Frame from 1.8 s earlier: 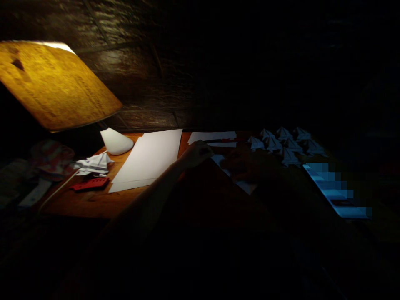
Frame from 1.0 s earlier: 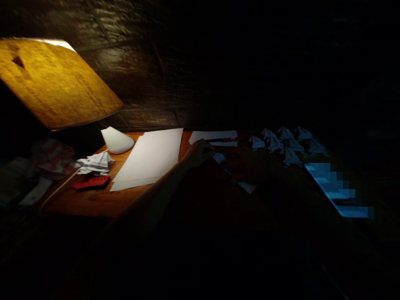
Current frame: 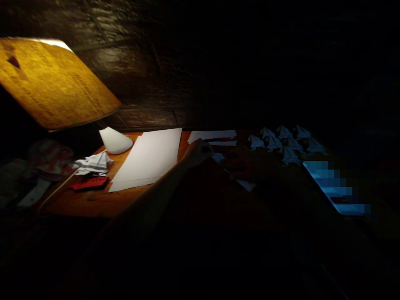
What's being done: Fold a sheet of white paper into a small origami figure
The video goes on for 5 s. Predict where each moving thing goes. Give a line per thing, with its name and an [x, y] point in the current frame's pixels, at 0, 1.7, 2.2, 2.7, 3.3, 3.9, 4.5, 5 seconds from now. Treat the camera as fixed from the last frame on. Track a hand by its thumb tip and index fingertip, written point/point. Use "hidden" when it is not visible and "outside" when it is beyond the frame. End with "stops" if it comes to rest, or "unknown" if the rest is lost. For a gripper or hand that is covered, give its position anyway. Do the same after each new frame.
left hand: [213, 154]/[212, 152] [217, 164]/[222, 161] [218, 163]/[221, 160] [212, 160]/[217, 157] [204, 157]/[216, 151] unknown
right hand: [230, 177]/[224, 168] [233, 169]/[226, 171] unknown

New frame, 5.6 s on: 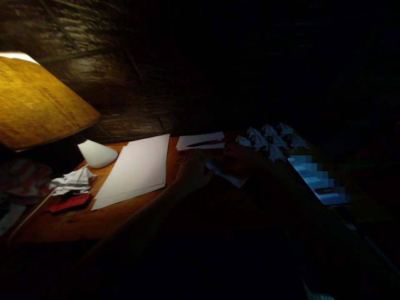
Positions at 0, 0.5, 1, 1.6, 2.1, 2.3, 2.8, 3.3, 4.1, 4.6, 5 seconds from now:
left hand: [214, 170]/[212, 159] [214, 170]/[212, 160] [213, 169]/[212, 163] [211, 171]/[212, 163] [212, 170]/[212, 162] [213, 170]/[211, 163] [213, 170]/[213, 160] [212, 171]/[210, 164] [210, 169]/[205, 160] [211, 168]/[200, 160] [213, 171]/[217, 164]
right hand: [225, 168]/[223, 161] [226, 165]/[223, 161] [224, 163]/[225, 160] [220, 162]/[221, 161] [220, 162]/[221, 161] [225, 157]/[228, 160] [237, 157]/[238, 158] [225, 158]/[222, 157] [218, 166]/[218, 160] stops

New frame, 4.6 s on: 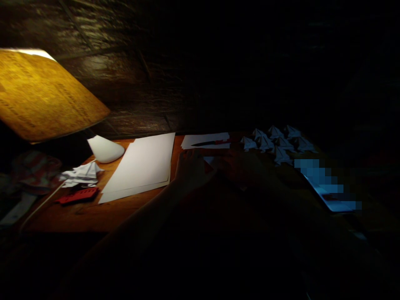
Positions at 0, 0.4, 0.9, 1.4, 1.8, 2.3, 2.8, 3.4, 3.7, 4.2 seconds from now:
left hand: [215, 168]/[204, 159] [217, 171]/[222, 164] [215, 169]/[220, 165] [215, 169]/[218, 166] [215, 169]/[217, 166] [215, 169]/[218, 165] [215, 168]/[215, 161] [216, 169]/[205, 160] [214, 169]/[207, 161] [207, 155]/[203, 157]
right hand: [222, 166]/[224, 161] [221, 166]/[223, 161] [222, 163]/[224, 164] [222, 164]/[223, 160] [223, 165]/[223, 162] [220, 164]/[223, 161] [221, 163]/[227, 162] [241, 155]/[243, 158] [239, 156]/[238, 157] [229, 164]/[230, 156]

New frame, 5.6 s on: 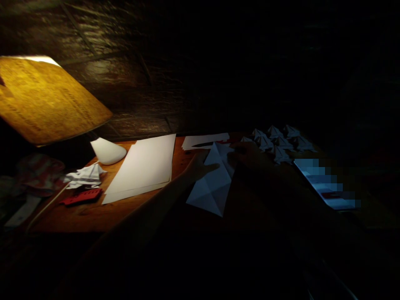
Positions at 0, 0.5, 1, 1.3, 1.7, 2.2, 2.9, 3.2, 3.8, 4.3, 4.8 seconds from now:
creased white origami paper: [214, 178] [217, 179] [222, 184] [222, 186] [219, 189] [241, 185] [217, 172] [216, 175] [232, 181] [217, 191] [214, 192]
left hand: [222, 166]/[219, 158] [220, 166]/[218, 163] [219, 166]/[225, 158] [225, 168]/[220, 160] [225, 169]/[223, 161] [225, 171]/[226, 156] [218, 160]/[216, 153] [215, 160]/[214, 156] [219, 170]/[221, 165] [226, 175]/[223, 162] [225, 177]/[223, 162]
right hand: [230, 154]/[227, 151] [234, 161]/[227, 157] [232, 158]/[230, 156] [231, 155]/[226, 152] [228, 152]/[230, 157] [232, 141]/[237, 154] [234, 150]/[234, 146] [238, 150]/[238, 148] [238, 151]/[238, 151] [232, 154]/[226, 147] [227, 153]/[228, 156]

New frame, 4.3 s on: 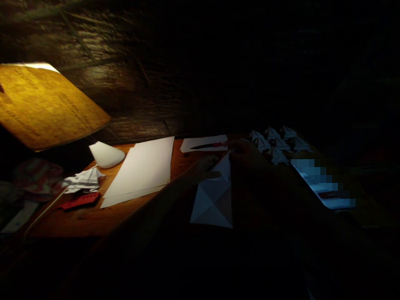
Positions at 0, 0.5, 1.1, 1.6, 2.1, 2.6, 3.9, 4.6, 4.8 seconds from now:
left hand: [224, 177]/[221, 163] [223, 178]/[220, 164] [224, 179]/[223, 164] [224, 181]/[230, 172] [224, 183]/[228, 177] stops
right hand: [229, 156]/[224, 149] [224, 155]/[226, 158] [225, 154]/[227, 159] [228, 159]/[230, 157] [229, 159]/[228, 158] [230, 159]/[229, 158] [230, 159]/[230, 157] stops

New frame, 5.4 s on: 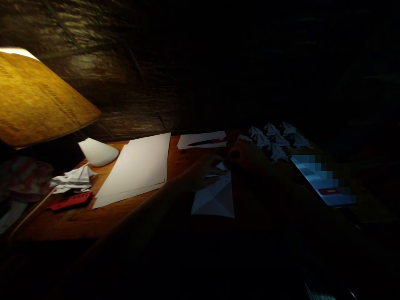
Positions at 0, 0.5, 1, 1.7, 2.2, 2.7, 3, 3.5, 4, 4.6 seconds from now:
left hand: [219, 179]/[228, 175] [219, 179]/[227, 176] [219, 179]/[226, 176] [219, 179]/[226, 176] [219, 179]/[226, 176] [219, 179]/[226, 176] [218, 179]/[226, 176] [219, 179]/[226, 177] [220, 185]/[225, 176] [217, 186]/[225, 176]
right hand: [228, 158]/[229, 157] [231, 158]/[229, 153] [231, 160]/[227, 158] [230, 161]/[228, 158] [230, 165]/[228, 158] [230, 166]/[228, 159] [230, 165]/[226, 158] [229, 165]/[229, 157] [228, 172]/[226, 159] [228, 176]/[226, 159]

